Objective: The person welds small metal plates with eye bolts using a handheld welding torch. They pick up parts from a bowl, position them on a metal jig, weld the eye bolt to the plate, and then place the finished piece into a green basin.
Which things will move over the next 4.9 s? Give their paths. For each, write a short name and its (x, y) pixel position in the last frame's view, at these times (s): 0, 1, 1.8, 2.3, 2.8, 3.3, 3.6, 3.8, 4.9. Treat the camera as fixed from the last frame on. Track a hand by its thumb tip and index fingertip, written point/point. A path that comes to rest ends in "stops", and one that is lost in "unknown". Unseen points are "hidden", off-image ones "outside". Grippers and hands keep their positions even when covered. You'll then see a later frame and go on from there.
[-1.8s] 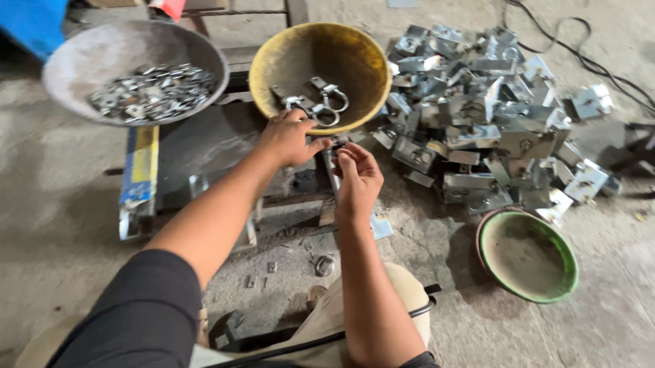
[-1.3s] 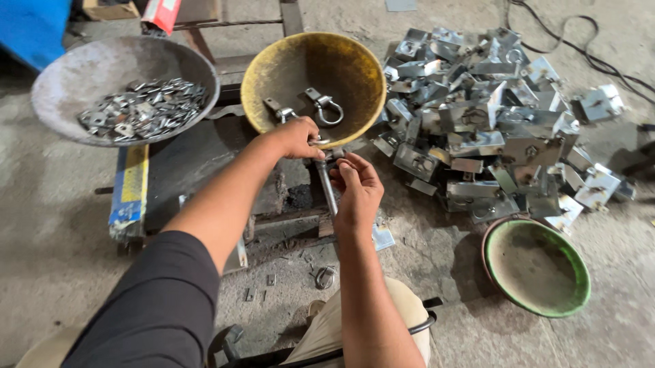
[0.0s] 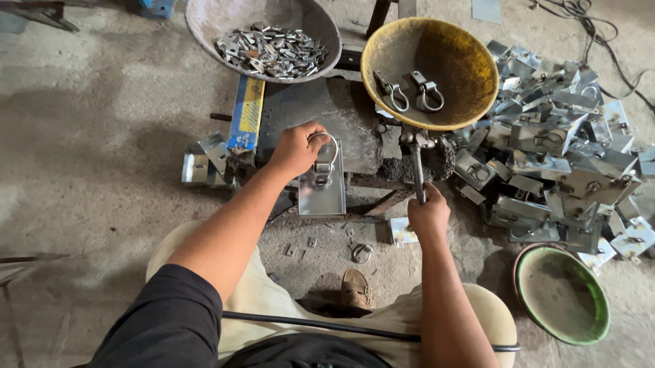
metal ring with eye tab: (324, 157) (326, 156) (333, 151) (327, 139) (331, 141) (331, 135) (330, 137) (330, 136) hidden
rectangular folded metal plate: (321, 184) (321, 184) (329, 174) (327, 146) stops
steel-handled hammer: (418, 164) (425, 163) (416, 173) (426, 172) (422, 182) stops
black welding electrode holder: hidden hidden hidden hidden hidden (516, 250) (446, 179) (385, 172) (359, 183)
left hand: (327, 137)/(326, 135) (321, 139)/(321, 130) (325, 131)/(322, 125) (332, 166)/(325, 161) (329, 133)/(328, 132) (322, 128)/(324, 125) stops
right hand: (416, 202)/(426, 183) (416, 223)/(427, 203) (431, 212)/(439, 191) (420, 206)/(432, 187) (482, 281)/(474, 304) (524, 241)/(513, 233) (469, 179)/(439, 175) (375, 180)/(384, 176) (345, 198)/(363, 180)

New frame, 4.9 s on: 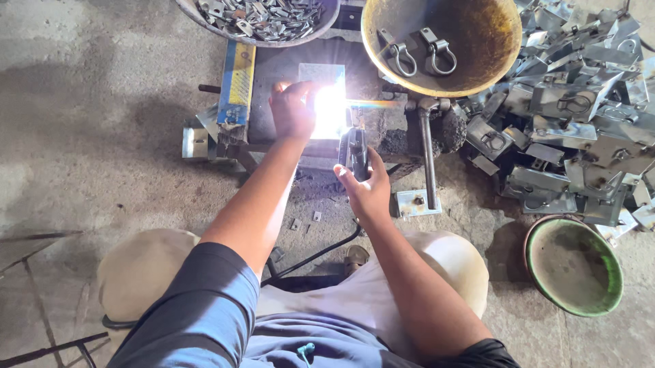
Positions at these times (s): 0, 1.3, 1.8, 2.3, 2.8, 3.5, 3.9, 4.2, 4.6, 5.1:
metal ring with eye tab: hidden hidden hidden hidden hidden (314, 94) (311, 118) (309, 107) (315, 117) hidden
rectangular folded metal plate: (322, 99) (322, 99) (322, 99) (322, 99) (322, 99) (322, 99) (317, 107) (318, 97) (314, 125) (314, 117)
black welding electrode holder: (356, 151) (357, 147) (352, 146) (349, 145) (371, 134) (403, 122) (432, 134) (425, 136) (382, 148) (348, 153)
left hand: (316, 91)/(319, 87) (319, 89)/(309, 90) (316, 89)/(309, 93) (314, 90)/(309, 92) (316, 88)/(308, 91) (348, 139)/(290, 112) (275, 125)/(298, 126) (276, 116)/(309, 116) (273, 150)/(270, 90) (269, 148)/(271, 93)
right hand: (339, 168)/(361, 147) (339, 164)/(362, 142) (332, 165)/(356, 141) (330, 165)/(355, 141) (346, 151)/(375, 130) (389, 134)/(396, 128) (422, 144)/(423, 137) (427, 150)/(420, 131) (367, 163)/(391, 141) (335, 171)/(358, 142)

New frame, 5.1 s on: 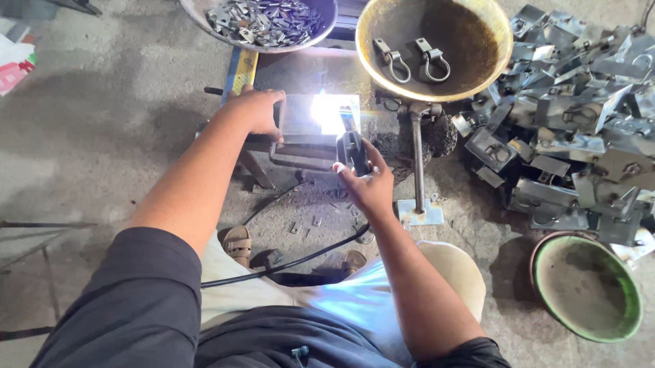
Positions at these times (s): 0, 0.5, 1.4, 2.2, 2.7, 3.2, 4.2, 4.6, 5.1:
black welding electrode holder: (352, 149) (354, 147) (352, 146) (330, 150) (324, 155) (326, 155) (327, 155) (330, 154) (429, 126)
left hand: (279, 145)/(283, 95) (277, 142)/(281, 95) (280, 142)/(283, 93) (325, 229)/(328, 214) (329, 211)/(331, 196) (330, 212)/(333, 197) (324, 198)/(325, 185) (322, 199)/(323, 186) (291, 148)/(294, 138)
right hand: (339, 166)/(362, 140) (340, 161)/(360, 139) (341, 161)/(360, 138) (337, 179)/(337, 156) (324, 181)/(328, 158) (327, 181)/(332, 158) (328, 181)/(333, 157) (330, 182)/(336, 159) (437, 134)/(432, 110)

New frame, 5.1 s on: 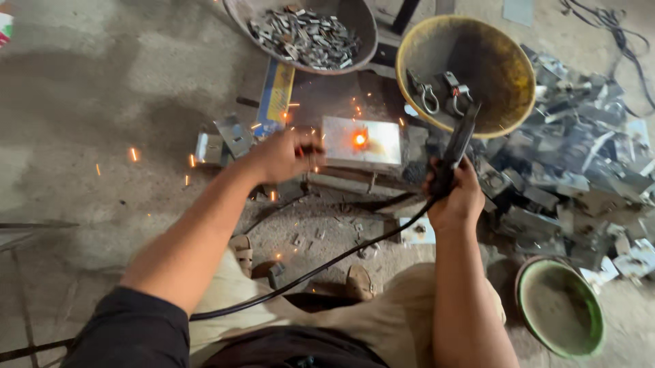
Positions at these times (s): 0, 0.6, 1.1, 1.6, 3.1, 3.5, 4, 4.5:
black welding electrode holder: (451, 158) (440, 151) (436, 152) (427, 153) (371, 179) (367, 179) (363, 178) (359, 182)
small metal tab with hole: hidden hidden (296, 17) (330, 127) (332, 151) (333, 149) (334, 150) hidden
left hand: (323, 164)/(322, 153) (285, 50)/(273, 33) (283, 21)/(281, 16) (315, 122)/(315, 121) (323, 151)/(324, 159) stops
right hand: (460, 167)/(454, 144) (447, 167)/(439, 149) (444, 166)/(437, 150) (436, 166)/(428, 150) (348, 214)/(383, 173) (346, 214)/(379, 173) (343, 213)/(375, 172) (340, 209)/(371, 170)

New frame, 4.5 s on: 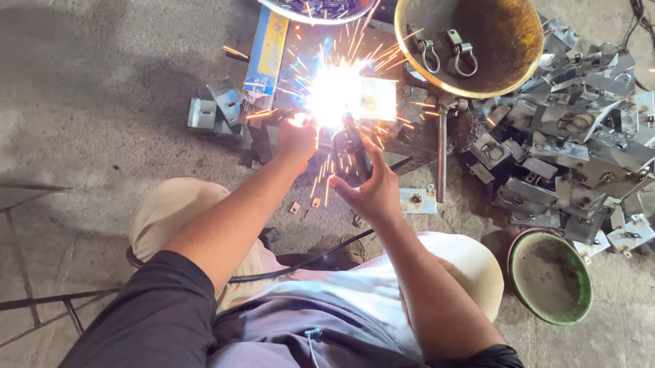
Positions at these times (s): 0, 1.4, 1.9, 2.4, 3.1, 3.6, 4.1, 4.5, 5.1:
metal ring with eye tab: (360, 96) (360, 96) (360, 96) hidden hidden hidden hidden (348, 93) (352, 79)
rectangular folded metal plate: (358, 99) (358, 99) (358, 99) (358, 99) (358, 99) (358, 99) (340, 98) (336, 91) (353, 87)
black welding electrode holder: (352, 151) (357, 134) (319, 147) (322, 155) (324, 154) (336, 135) (463, 130) (472, 132) (435, 131)
small metal tab with hole: hidden (328, 115) (331, 116) hidden hidden hidden hidden hidden (369, 55)
left hand: (317, 119)/(315, 130) (323, 119)/(320, 128) (270, 80)/(273, 88) (255, 66)/(257, 83) (252, 63)/(253, 78) (250, 58)/(251, 70) (389, 133)/(405, 90) (371, 136)/(382, 109) (326, 125)/(307, 54)
right hand: (332, 179)/(365, 140) (350, 169)/(362, 130) (323, 182)/(320, 147) (322, 178)/(322, 142) (322, 175)/(322, 145) (347, 161)/(352, 135) (481, 137)/(470, 119) (485, 140)/(476, 127) (455, 127)/(439, 127)

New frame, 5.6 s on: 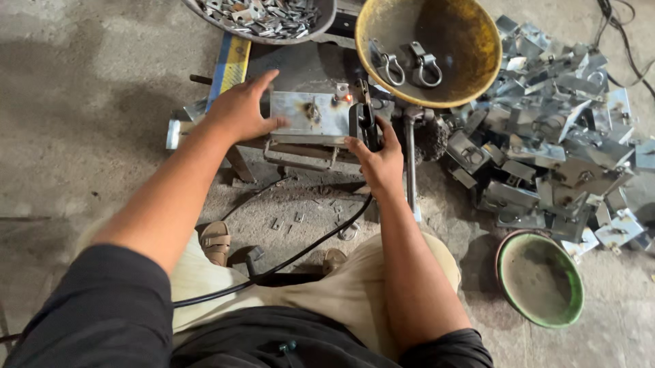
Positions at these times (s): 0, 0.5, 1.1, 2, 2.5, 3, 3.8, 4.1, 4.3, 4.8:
metal ring with eye tab: (311, 111) (313, 98) stops
black welding electrode holder: (367, 125) (357, 125) (357, 127) (328, 146) (323, 147) (321, 149) (322, 148) (322, 149) (318, 149) (368, 141)
small metal tab with hole: (342, 92) (342, 78) stops
small metal tab with hole: hidden hidden (288, 126) (295, 125) (296, 119) (296, 121) hidden hidden hidden (300, 118)
left hand: (288, 128)/(276, 70) (287, 169)/(295, 156) (291, 127)/(292, 125) (293, 128)/(295, 132) (290, 123)/(293, 131) (293, 123)/(293, 130) (289, 128)/(291, 131) (291, 127)/(293, 131) (290, 124)/(292, 123) (292, 118)/(297, 124)
right hand: (349, 137)/(373, 115) (346, 146)/(365, 124) (355, 146)/(366, 125) (310, 176)/(343, 136) (305, 179)/(337, 138) (302, 179)/(333, 137) (304, 178)/(335, 135) (304, 178)/(334, 136) (304, 178)/(333, 136) (383, 136)/(365, 134)

